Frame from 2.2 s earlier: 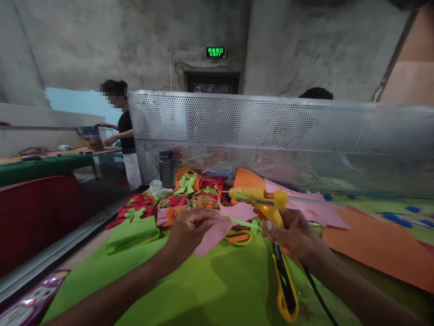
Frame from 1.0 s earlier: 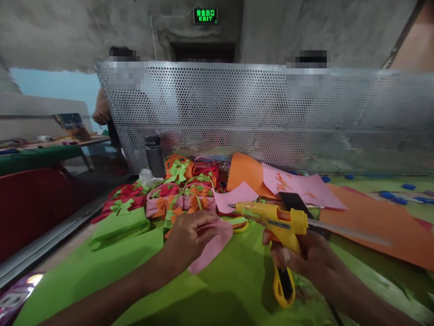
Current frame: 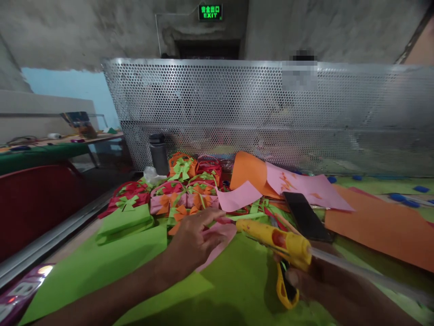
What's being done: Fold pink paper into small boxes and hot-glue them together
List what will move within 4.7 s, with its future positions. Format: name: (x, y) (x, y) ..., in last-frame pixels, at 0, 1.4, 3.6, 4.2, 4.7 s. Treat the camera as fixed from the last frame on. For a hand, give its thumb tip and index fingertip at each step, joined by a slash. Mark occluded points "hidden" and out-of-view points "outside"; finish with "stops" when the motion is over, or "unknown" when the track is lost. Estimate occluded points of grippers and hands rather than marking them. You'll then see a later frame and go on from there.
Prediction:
pink paper piece: (218, 243) (220, 234) (223, 227) stops
left hand: (224, 233)/(228, 216) (223, 230)/(227, 233) stops

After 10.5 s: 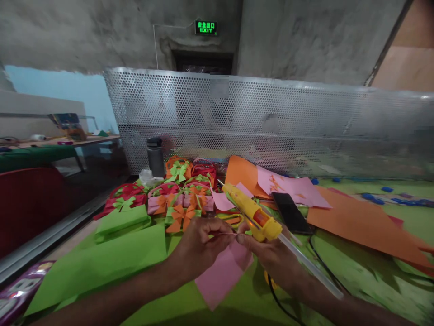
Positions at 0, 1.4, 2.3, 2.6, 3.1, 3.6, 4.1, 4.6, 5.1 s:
yellow hot glue gun: (252, 214) hidden (255, 210) (265, 211) (268, 206) (257, 218) (248, 217) (246, 224) (243, 225)
pink paper piece: (223, 270) (223, 276) (230, 257) (231, 249) (234, 236) (233, 245) (231, 250) (228, 253) (228, 255)
left hand: (232, 236)/(235, 244) (226, 238)/(234, 248) (227, 232)/(225, 237) (226, 231)/(226, 240) (225, 230)/(226, 239) (223, 234)/(228, 237) (224, 235)/(236, 240) (227, 236)/(237, 245) (230, 236)/(237, 247)

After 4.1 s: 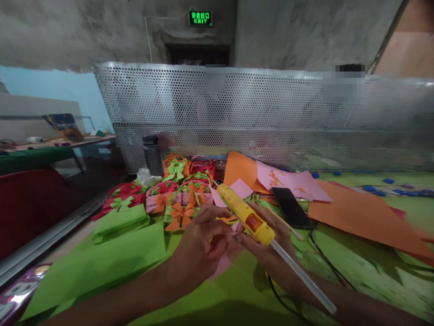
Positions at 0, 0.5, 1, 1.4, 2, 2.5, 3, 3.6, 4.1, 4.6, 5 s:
yellow hot glue gun: (246, 215) (245, 222) (242, 223) (249, 218) (248, 217) (244, 215) (272, 185) (278, 188) (270, 191) (245, 207) (241, 214)
pink paper piece: (229, 248) (227, 251) (226, 254) (229, 246) (220, 263) (222, 269) (231, 219) (233, 226) (217, 226) (219, 232) (220, 237)
left hand: (223, 233)/(235, 237) (225, 234)/(236, 243) (229, 234)/(236, 245) (225, 230)/(233, 239) (223, 229)/(230, 236) (223, 228)/(230, 233) (217, 217)/(212, 200) (219, 238)/(209, 208) (213, 240)/(210, 210) (215, 247)/(214, 216) (220, 236)/(228, 225)
right hand: (238, 235)/(242, 205) (240, 236)/(243, 204) (236, 240)/(240, 205) (241, 233)/(244, 203) (242, 234)/(244, 204) (240, 233)/(239, 207) (254, 205)/(255, 206) (256, 206)/(257, 208) (252, 210)/(250, 209) (241, 225)/(238, 214) (242, 231)/(241, 202)

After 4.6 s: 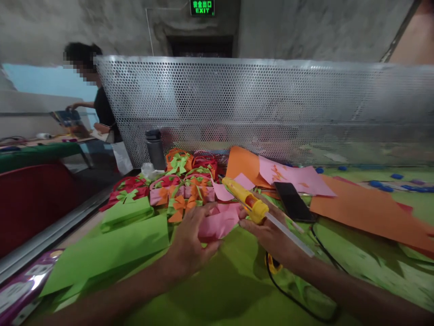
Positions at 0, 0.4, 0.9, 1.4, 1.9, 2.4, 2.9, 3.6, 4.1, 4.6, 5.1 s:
yellow hot glue gun: (245, 199) (242, 206) (243, 208) (241, 210) (241, 207) (248, 203) (238, 205) (236, 208) (233, 210) (230, 214) (234, 214)
pink paper piece: (220, 223) (221, 228) (217, 237) (215, 241) (215, 238) (214, 237) (219, 239) (221, 238) (223, 241) stops
left hand: (215, 237)/(215, 208) (221, 226)/(228, 217) (226, 234)/(232, 227) (230, 235)/(220, 235) (231, 236)/(228, 231) (230, 227)/(224, 224) (234, 233)/(230, 226) (234, 233)/(232, 228) (234, 239)/(234, 234) (241, 241)/(242, 237) (239, 239)/(237, 227)
right hand: (241, 217)/(238, 206) (243, 222)/(241, 195) (245, 223)/(243, 194) (245, 226)/(242, 196) (246, 224)/(242, 195) (241, 224)/(242, 190) (242, 227)/(239, 195) (243, 226)/(237, 201) (240, 229)/(233, 204) stops

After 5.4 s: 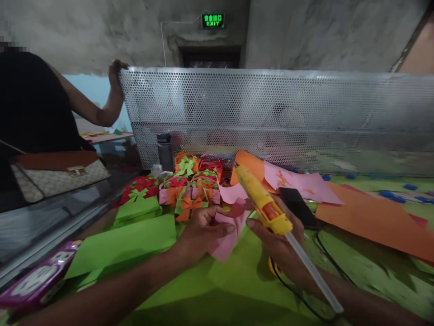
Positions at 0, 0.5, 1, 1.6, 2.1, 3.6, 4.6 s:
yellow hot glue gun: (264, 201) (272, 203) (253, 208) (254, 210) (250, 217) (244, 219) (257, 224)
pink paper piece: (229, 231) (227, 221) (223, 223) (230, 233) (237, 241) (240, 245) (234, 231)
left hand: (238, 228)/(233, 221) (231, 219)/(228, 213) (234, 219)/(228, 212) (239, 224)/(233, 223) (240, 226)/(236, 224) (239, 238)/(237, 232) (231, 221)/(225, 219)
right hand: (249, 220)/(256, 193) (246, 217)/(252, 215) (239, 228)/(247, 205) (243, 224)/(252, 196) (247, 227)/(249, 199) (242, 235)/(245, 208) (247, 232)/(252, 203)

